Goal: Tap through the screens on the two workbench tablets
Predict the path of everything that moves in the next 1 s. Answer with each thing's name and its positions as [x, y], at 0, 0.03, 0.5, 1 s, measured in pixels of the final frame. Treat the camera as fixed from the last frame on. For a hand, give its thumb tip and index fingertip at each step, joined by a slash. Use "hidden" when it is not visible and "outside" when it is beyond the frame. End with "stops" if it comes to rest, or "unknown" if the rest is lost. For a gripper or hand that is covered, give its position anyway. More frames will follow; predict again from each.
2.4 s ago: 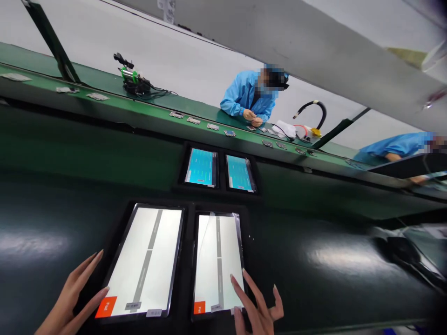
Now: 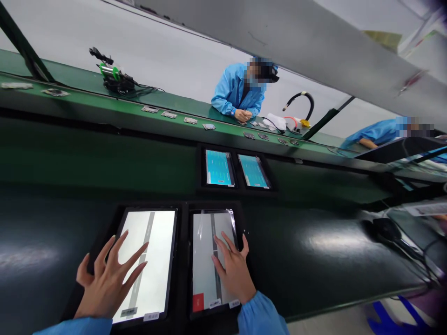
right hand: [216, 256]/[215, 239] [216, 254]/[214, 238] [217, 272]/[216, 252] [217, 255]/[214, 239]

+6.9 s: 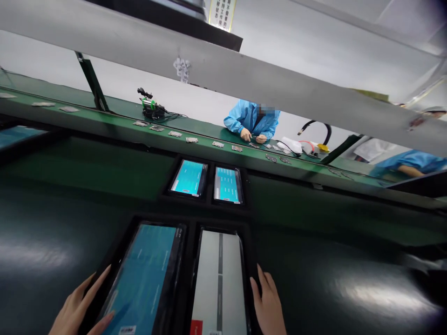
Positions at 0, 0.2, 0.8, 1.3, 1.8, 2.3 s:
right hand: [255, 277]/[258, 265] [235, 287]/[240, 261] [218, 286]/[221, 263] [218, 284]/[220, 261] [222, 276]/[222, 255] [235, 231]/[234, 230]

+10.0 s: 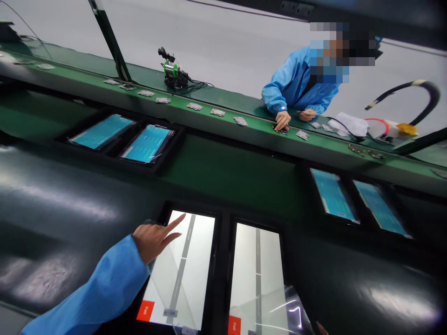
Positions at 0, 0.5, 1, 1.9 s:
clear protective screen film: [166, 293] [161, 288] [181, 269] [181, 269]
left hand: [178, 232]/[181, 218] [156, 242]/[161, 242] [138, 252]/[132, 219] [170, 283]/[159, 249]

